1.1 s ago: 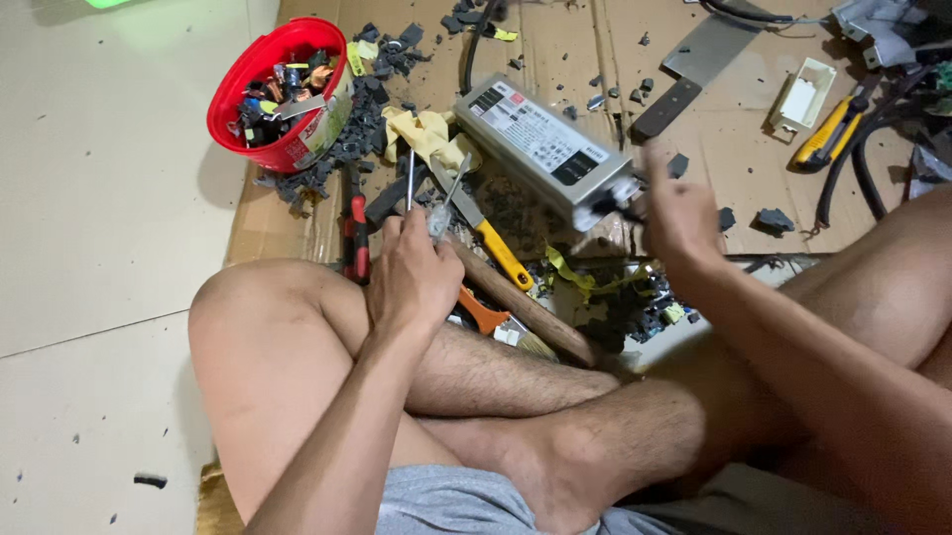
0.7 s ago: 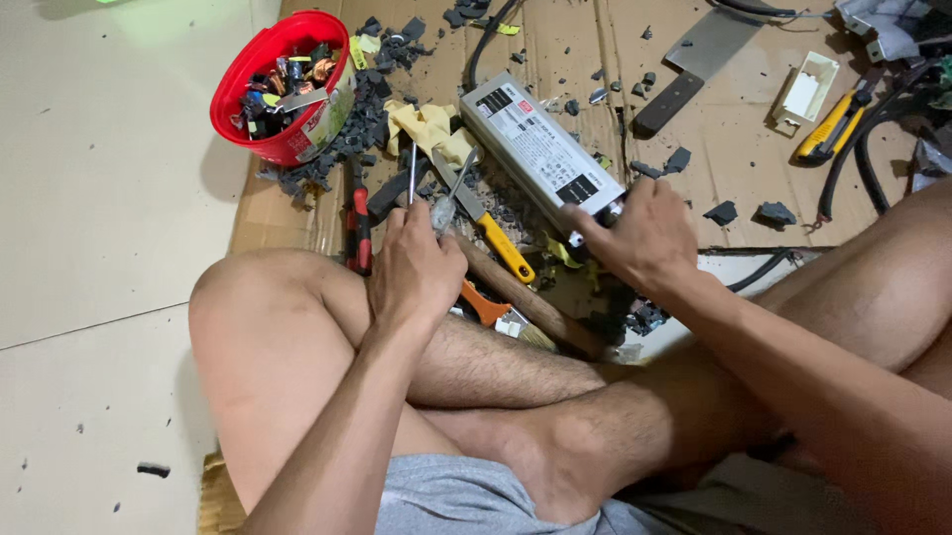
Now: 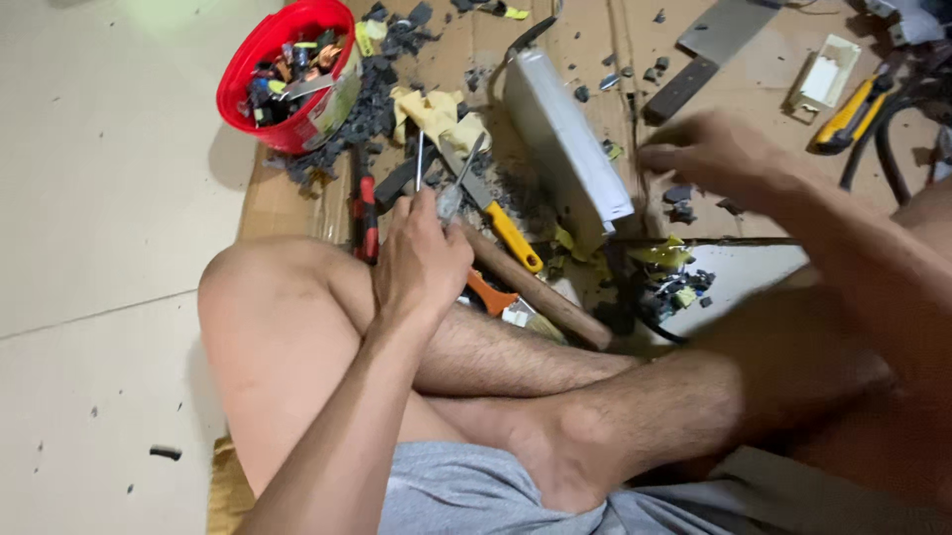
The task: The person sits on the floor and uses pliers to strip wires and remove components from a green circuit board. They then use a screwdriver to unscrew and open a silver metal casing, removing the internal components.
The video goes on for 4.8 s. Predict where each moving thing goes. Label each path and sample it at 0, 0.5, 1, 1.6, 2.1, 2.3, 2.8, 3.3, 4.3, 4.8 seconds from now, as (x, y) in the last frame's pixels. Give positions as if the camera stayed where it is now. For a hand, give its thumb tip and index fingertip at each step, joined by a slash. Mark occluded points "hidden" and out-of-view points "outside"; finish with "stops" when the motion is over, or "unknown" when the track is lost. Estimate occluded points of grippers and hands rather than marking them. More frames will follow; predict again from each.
silver metal power supply casing with black cables: (567, 146) (556, 139) (575, 183) (579, 175) (580, 197) (571, 200) (565, 196) (560, 196) (562, 187) (555, 187)
small clear-handled screwdriver: (452, 193) (450, 194) (453, 193) (440, 187) (449, 188) (448, 195) (458, 184) (463, 172) (483, 160) (479, 152)
left hand: (452, 227)/(440, 207) (451, 231)/(439, 206) (454, 228)/(439, 206) (454, 222)/(444, 207) (455, 201)/(446, 211) (455, 202)/(445, 209) (455, 185)/(457, 197) (469, 180)/(462, 192) (491, 183)/(490, 177) (480, 178)/(470, 165)
right hand: (621, 157)/(640, 147) (550, 203)/(590, 169) (612, 187)/(619, 163) (567, 191)/(595, 162) (573, 199)/(590, 192) (544, 221)/(582, 185) (541, 206)/(579, 197) (540, 220)/(575, 192) (550, 204)/(569, 184) (541, 212)/(564, 182)

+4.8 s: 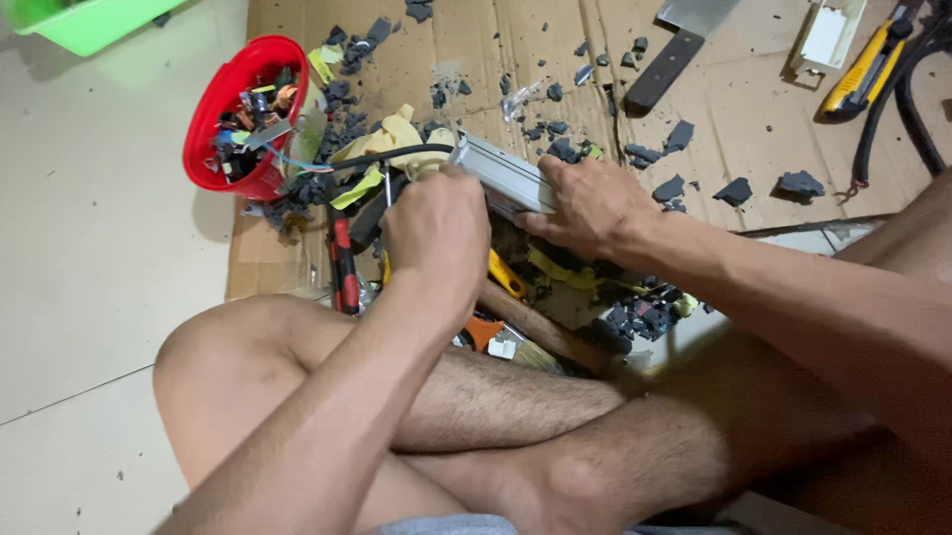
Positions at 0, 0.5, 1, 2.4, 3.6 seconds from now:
left hand: (452, 200)/(441, 186) (453, 205)/(449, 190) (460, 190)/(467, 189) (455, 193)/(456, 191) (461, 197)/(455, 187)

